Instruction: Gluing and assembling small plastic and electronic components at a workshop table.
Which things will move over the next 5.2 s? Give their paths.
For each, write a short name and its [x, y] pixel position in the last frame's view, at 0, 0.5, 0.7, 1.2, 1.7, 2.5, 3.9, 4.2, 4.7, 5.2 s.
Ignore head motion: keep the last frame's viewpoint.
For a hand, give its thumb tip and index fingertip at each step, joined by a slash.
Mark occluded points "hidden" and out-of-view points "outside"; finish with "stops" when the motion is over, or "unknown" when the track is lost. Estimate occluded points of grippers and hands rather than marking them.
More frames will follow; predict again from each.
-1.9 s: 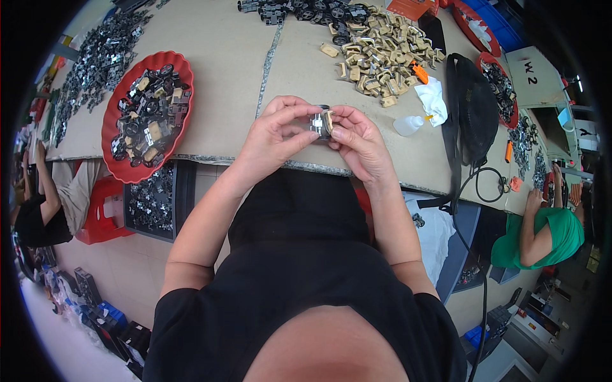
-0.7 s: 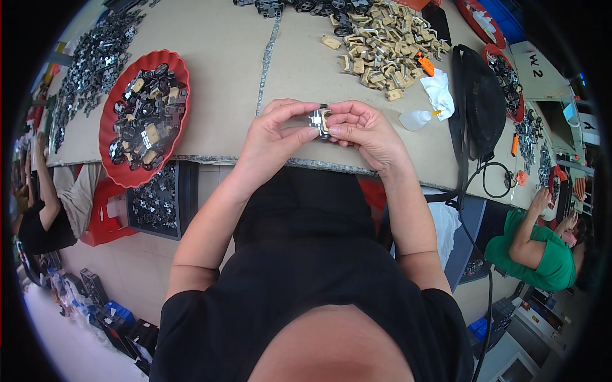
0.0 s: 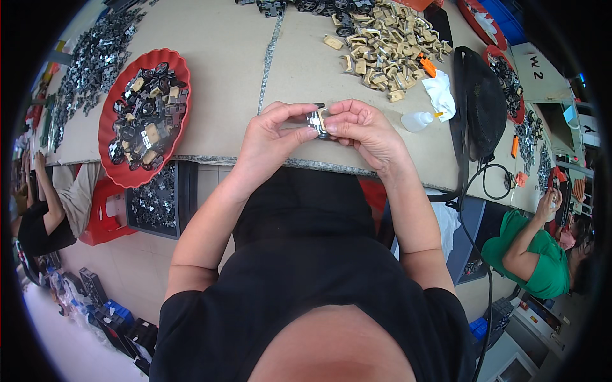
black toy car chassis with tan insert: [318, 121] [319, 119] [320, 120] [322, 124] [312, 121] [319, 122] [317, 127] [320, 130] [315, 135] [316, 136]
left hand: [313, 134]/[317, 109] [314, 129]/[315, 105] [316, 129]/[317, 108] [314, 136]/[318, 115] [301, 131]/[305, 106] [309, 134]/[314, 107] [315, 138]/[311, 125] [315, 143]/[313, 128] stops
right hand: [331, 126]/[327, 109] [335, 120]/[326, 115] [337, 122]/[327, 117] [332, 125]/[328, 119] [333, 129]/[323, 110] [337, 130]/[328, 109] [322, 148]/[318, 121] [324, 150]/[321, 127] [322, 147]/[322, 129] [324, 147]/[323, 132]

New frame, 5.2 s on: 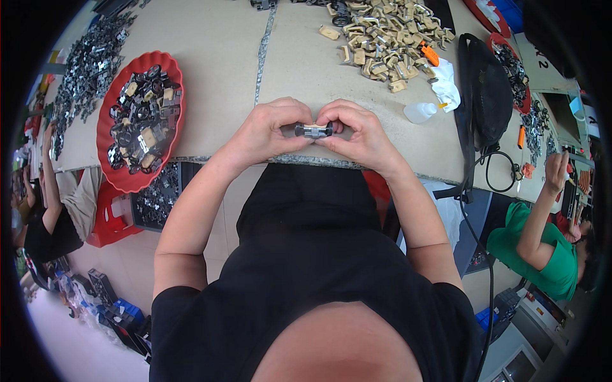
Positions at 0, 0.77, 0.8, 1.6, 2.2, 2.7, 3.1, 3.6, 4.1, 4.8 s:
black toy car chassis with tan insert: [314, 131] [311, 130] [311, 131] [318, 105] [330, 98] [328, 93] [334, 102] [327, 106] [325, 103] [320, 118]
left hand: [308, 137]/[309, 124] [303, 136]/[307, 123] [302, 136]/[307, 123] [305, 117]/[320, 107] [328, 105]/[326, 85] [332, 102]/[321, 81] [330, 109]/[329, 96] [327, 114]/[324, 96] [315, 101]/[321, 91] [308, 130]/[313, 107]
right hand: [323, 142]/[321, 126] [323, 142]/[321, 126] [322, 143]/[321, 126] [326, 111]/[323, 88] [336, 107]/[335, 83] [338, 100]/[336, 80] [338, 107]/[331, 81] [331, 115]/[326, 89] [342, 113]/[339, 74] [331, 131]/[330, 112]

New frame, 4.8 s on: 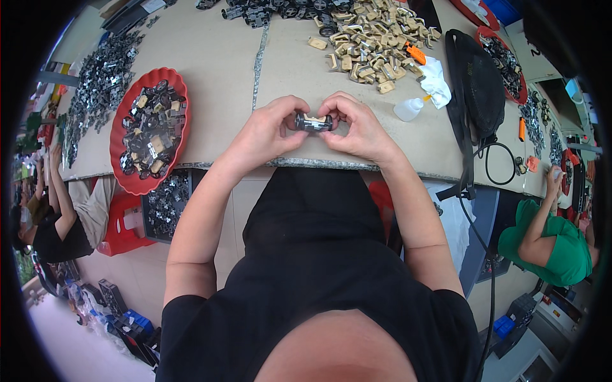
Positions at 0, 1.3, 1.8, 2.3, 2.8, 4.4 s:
black toy car chassis with tan insert: [314, 122] [319, 110] [314, 114] [311, 120] [205, 92] hidden
left hand: [302, 135]/[306, 113] [304, 125]/[308, 115] [311, 125]/[309, 104] [311, 126]/[309, 106] [209, 98]/[195, 79] [345, 159]/[351, 132]
right hand: [324, 135]/[323, 116] [324, 118]/[322, 101] [322, 122]/[322, 104] [319, 129]/[321, 108] [390, 116]/[402, 103] [356, 140]/[356, 130]

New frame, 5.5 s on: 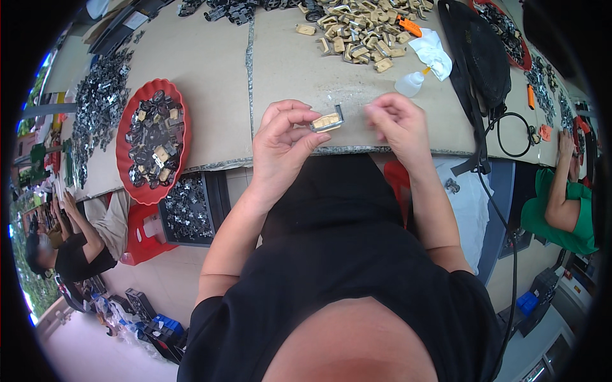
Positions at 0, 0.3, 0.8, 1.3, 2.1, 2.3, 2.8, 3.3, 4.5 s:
right hand: [366, 108]/[369, 108] [399, 98]/[431, 84] [396, 92]/[421, 75] [398, 93]/[419, 77] stops

